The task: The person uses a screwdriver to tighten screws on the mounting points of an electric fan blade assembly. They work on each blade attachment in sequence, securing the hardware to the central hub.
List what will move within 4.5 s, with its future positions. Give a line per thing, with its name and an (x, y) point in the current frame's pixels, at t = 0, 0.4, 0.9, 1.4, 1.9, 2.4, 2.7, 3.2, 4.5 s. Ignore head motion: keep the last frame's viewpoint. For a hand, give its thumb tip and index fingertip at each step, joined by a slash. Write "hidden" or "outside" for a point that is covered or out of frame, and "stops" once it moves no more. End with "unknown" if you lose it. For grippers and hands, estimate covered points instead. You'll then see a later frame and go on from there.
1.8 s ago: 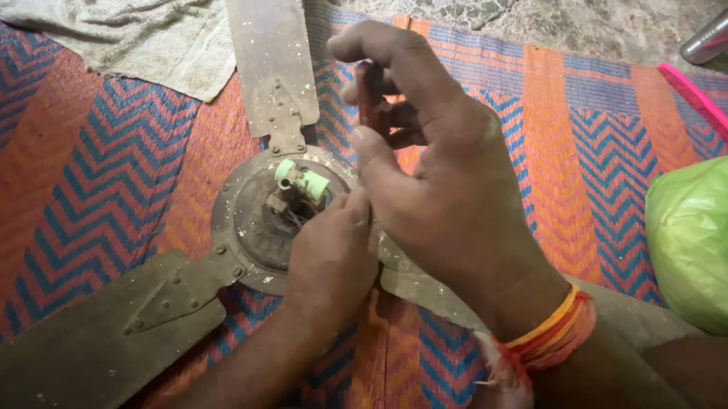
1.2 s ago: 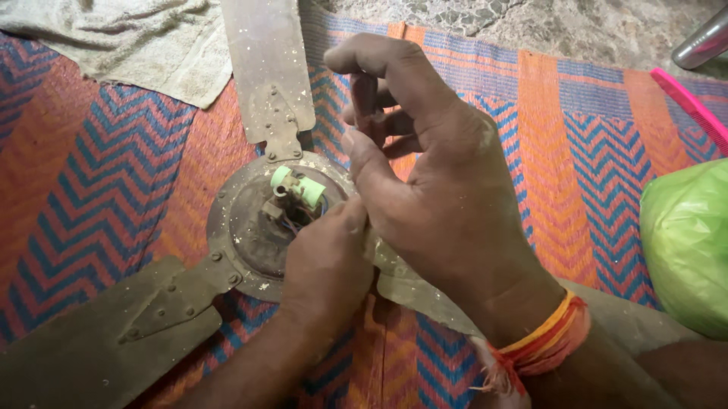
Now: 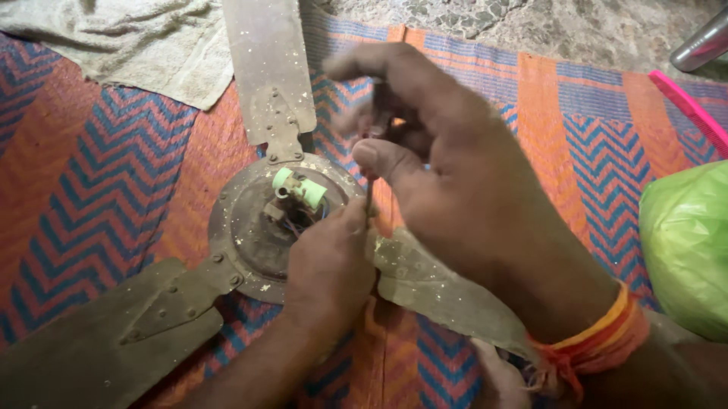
red-handled screwdriver: (371, 170) (374, 132) (379, 124) (366, 176) (376, 171) (364, 147) (349, 96) (377, 135) (370, 163)
left hand: (364, 223)/(365, 211) (371, 226)/(370, 208) (364, 232)/(367, 214) (364, 232)/(369, 209) (360, 232)/(370, 204) (356, 205)/(362, 184) (350, 197)/(353, 182) (369, 182)/(379, 162) (371, 238)/(368, 207)
right hand: (355, 156)/(347, 91) (327, 157)/(358, 100) (345, 140)/(369, 128) (368, 162)/(357, 135) (374, 141)/(370, 124) (346, 108)/(358, 87) (333, 104)/(343, 82) (369, 70)/(380, 53) (349, 137)/(361, 106)

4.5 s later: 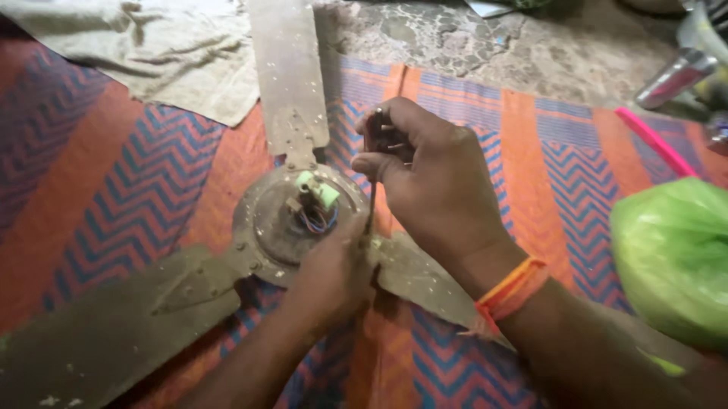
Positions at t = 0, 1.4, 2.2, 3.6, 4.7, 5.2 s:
red-handled screwdriver: (374, 182) (381, 187) (373, 193) (351, 204) (360, 205) (348, 198)
left hand: (373, 253)/(370, 224) (363, 245)/(363, 242) (360, 248)/(361, 244) (357, 248)/(356, 247) stops
right hand: (356, 158)/(367, 130) (362, 156)/(377, 143) (360, 167)/(373, 151) (348, 126)/(329, 150) (350, 122)/(360, 163) (335, 165)/(334, 129)

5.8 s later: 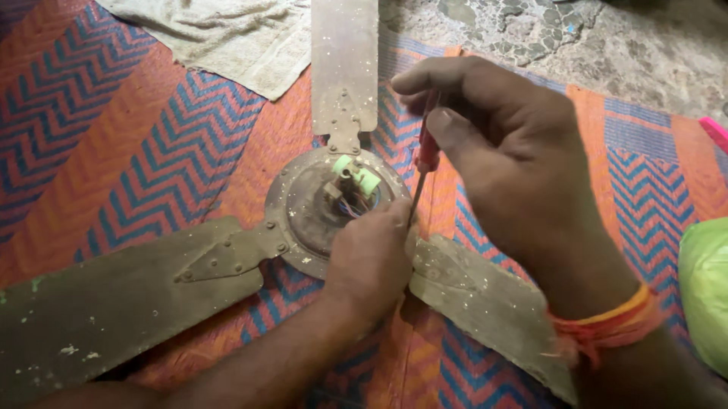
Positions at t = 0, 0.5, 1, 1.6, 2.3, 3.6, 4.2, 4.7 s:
right hand: (425, 129)/(410, 92) (414, 120)/(420, 81) (444, 120)/(426, 78) (427, 120)/(424, 76) (421, 124)/(420, 85) (431, 122)/(425, 72) (431, 117)/(421, 74) (428, 123)/(421, 75)

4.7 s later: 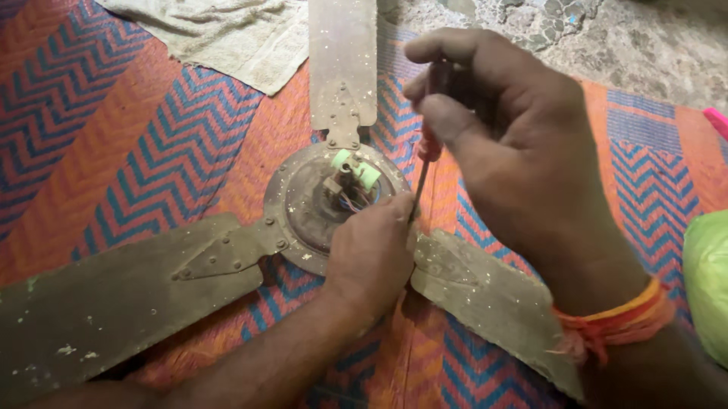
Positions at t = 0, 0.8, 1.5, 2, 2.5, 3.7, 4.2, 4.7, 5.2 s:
red-handled screwdriver: (429, 148) (429, 148) (434, 148) (438, 144) (435, 144) (442, 148) (439, 153) (445, 153) (436, 155)
right hand: (426, 113)/(419, 64) (428, 106)/(420, 57) (434, 108)/(429, 58) (430, 114)/(430, 57) (430, 125)/(428, 50) (427, 110)/(436, 46) (429, 123)/(429, 46) (437, 118)/(432, 48) (424, 138)/(423, 51)

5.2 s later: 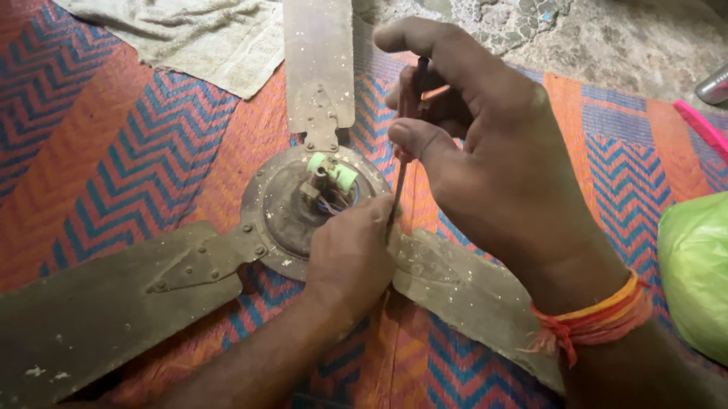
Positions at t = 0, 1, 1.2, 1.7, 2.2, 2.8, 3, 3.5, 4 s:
right hand: (394, 137)/(388, 51) (382, 127)/(372, 53) (391, 129)/(382, 54) (369, 126)/(372, 58) (384, 119)/(377, 70) (384, 113)/(383, 59) (387, 127)/(372, 69) (385, 126)/(372, 70) (391, 126)/(379, 63)

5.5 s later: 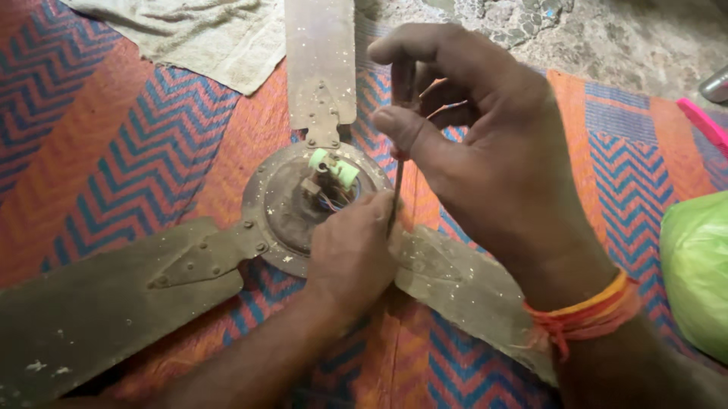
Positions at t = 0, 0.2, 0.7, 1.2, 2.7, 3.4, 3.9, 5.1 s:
red-handled screwdriver: (400, 153) (404, 144) (398, 158) (404, 149) (468, 214) (456, 208) (461, 232) (447, 141)
left hand: (402, 224)/(394, 212) (396, 224)/(392, 213) (401, 223)/(388, 211) (400, 223)/(388, 215) (407, 164)/(405, 156) (399, 161)/(397, 153) (394, 154)/(391, 143) (379, 167)/(392, 147)
right hand: (382, 121)/(378, 52) (398, 117)/(392, 47) (376, 133)/(374, 56) (401, 124)/(391, 40) (423, 147)/(419, 159) (411, 149)/(407, 146) (398, 148)/(396, 134) (407, 154)/(408, 153)

